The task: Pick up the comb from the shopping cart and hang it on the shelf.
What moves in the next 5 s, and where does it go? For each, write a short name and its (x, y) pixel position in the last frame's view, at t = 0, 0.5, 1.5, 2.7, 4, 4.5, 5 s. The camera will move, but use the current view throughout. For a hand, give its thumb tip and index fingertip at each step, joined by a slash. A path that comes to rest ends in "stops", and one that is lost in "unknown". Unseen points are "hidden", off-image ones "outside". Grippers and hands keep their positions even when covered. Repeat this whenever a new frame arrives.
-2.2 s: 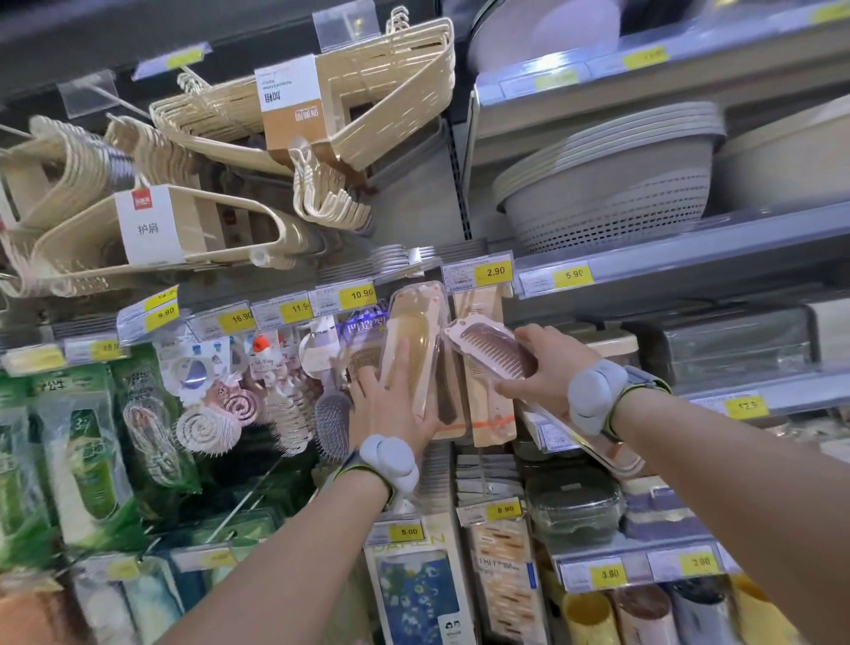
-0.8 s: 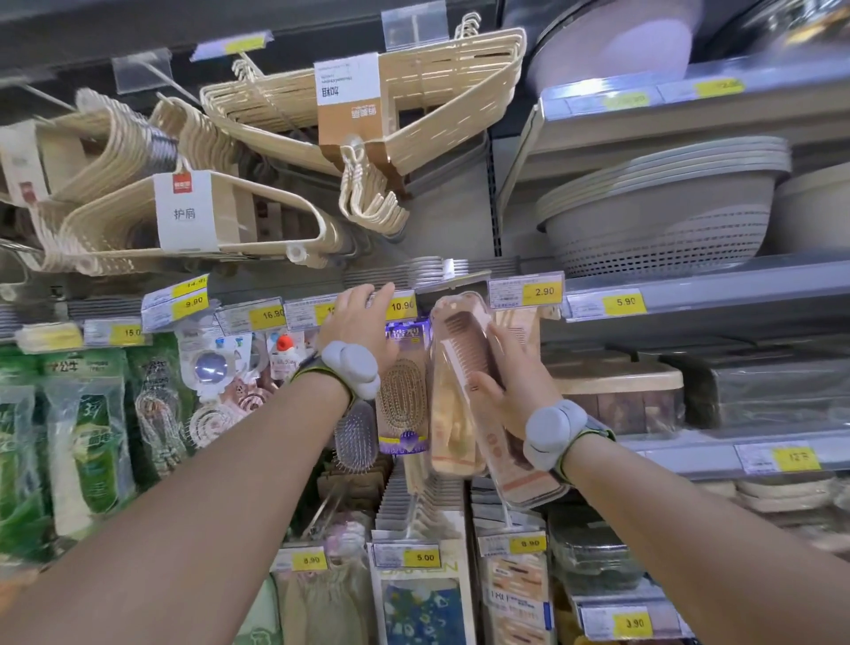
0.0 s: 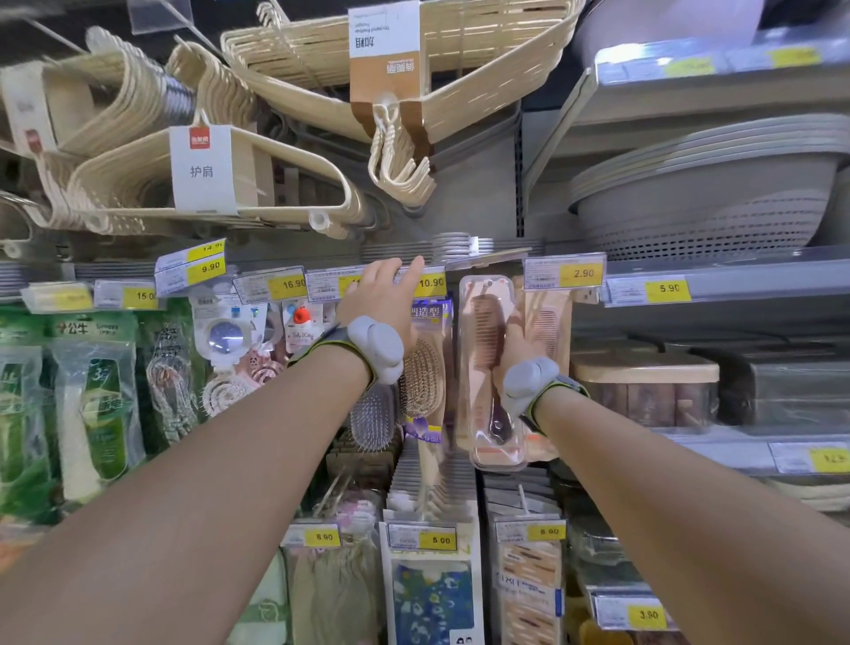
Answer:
left hand: (411, 319)/(415, 252) (402, 347)/(415, 274) outside outside outside outside outside
right hand: (485, 334)/(504, 323) (498, 416)/(495, 374) outside outside outside outside outside

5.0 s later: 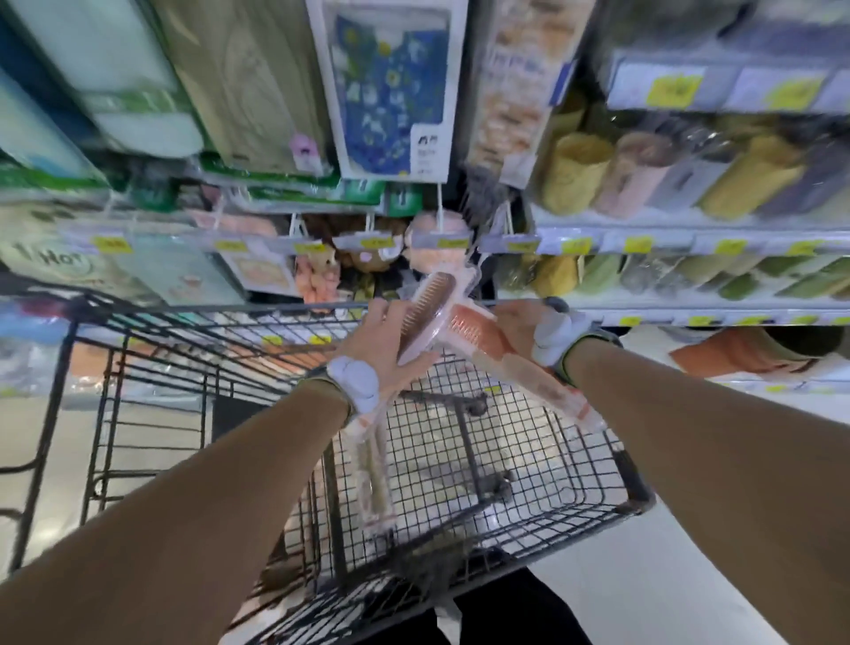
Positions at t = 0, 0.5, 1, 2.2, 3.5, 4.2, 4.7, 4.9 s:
packaged brown comb: (404, 346) (521, 93) hidden hidden hidden hidden hidden hidden
packaged orange comb: (511, 362) (583, 178) outside hidden hidden hidden hidden hidden
left hand: (437, 355)/(415, 307) (483, 175)/(443, 89) outside unknown
right hand: (499, 319)/(495, 322) (538, 214)/(542, 157) outside unknown

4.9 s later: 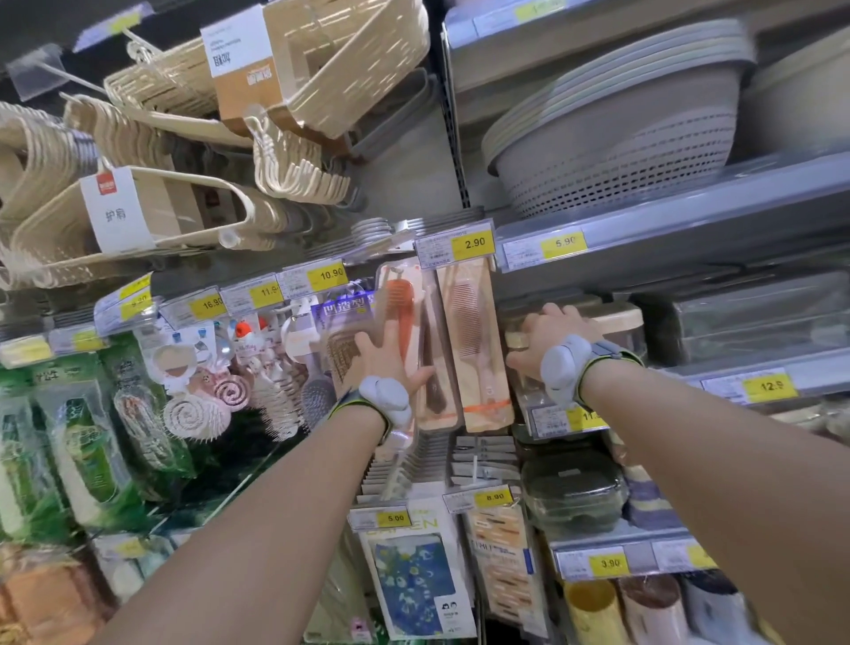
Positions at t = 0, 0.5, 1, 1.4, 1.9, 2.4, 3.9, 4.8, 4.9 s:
packaged orange comb: (401, 343) (420, 353) stops
left hand: (431, 366)/(387, 305) (417, 430)/(392, 393) (409, 622)/(394, 621) outside outside outside outside outside outside/(416, 627)
right hand: (507, 352)/(525, 330) (511, 395)/(518, 354) (487, 617)/(484, 600) outside outside outside outside outside outside

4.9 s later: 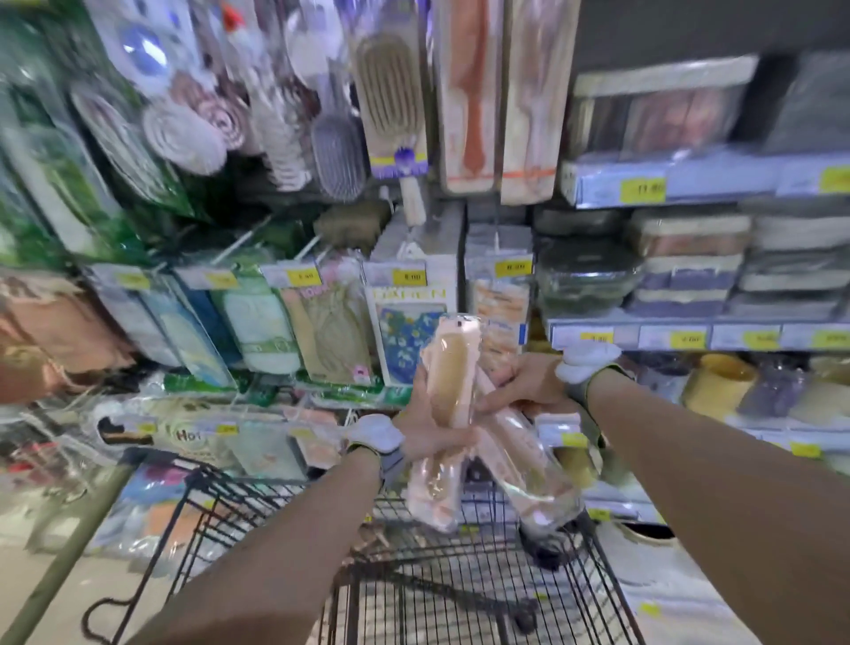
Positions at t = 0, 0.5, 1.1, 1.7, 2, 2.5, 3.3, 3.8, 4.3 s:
packaged yellow comb: (445, 419) (435, 249) (466, 1) outside outside outside outside outside hidden
packaged beige comb: (513, 446) (575, 261) (626, 134) (632, 145) (632, 140) (497, 125) (455, 73) (472, 67) (489, 57)
left hand: (488, 434)/(423, 362) (457, 279)/(421, 192) (465, 91)/outside (489, 79)/outside (505, 104)/(455, 22) (545, 144)/(455, 13) (503, 72)/outside (510, 67)/outside outside
right hand: (473, 416)/(480, 414) (509, 181)/(525, 203) (572, 97)/(614, 113) (574, 114)/(601, 115) (569, 101)/(602, 108) (488, 20)/(507, 65) (593, 112)/(601, 101) (597, 94)/(612, 90) (601, 98)/(619, 87)

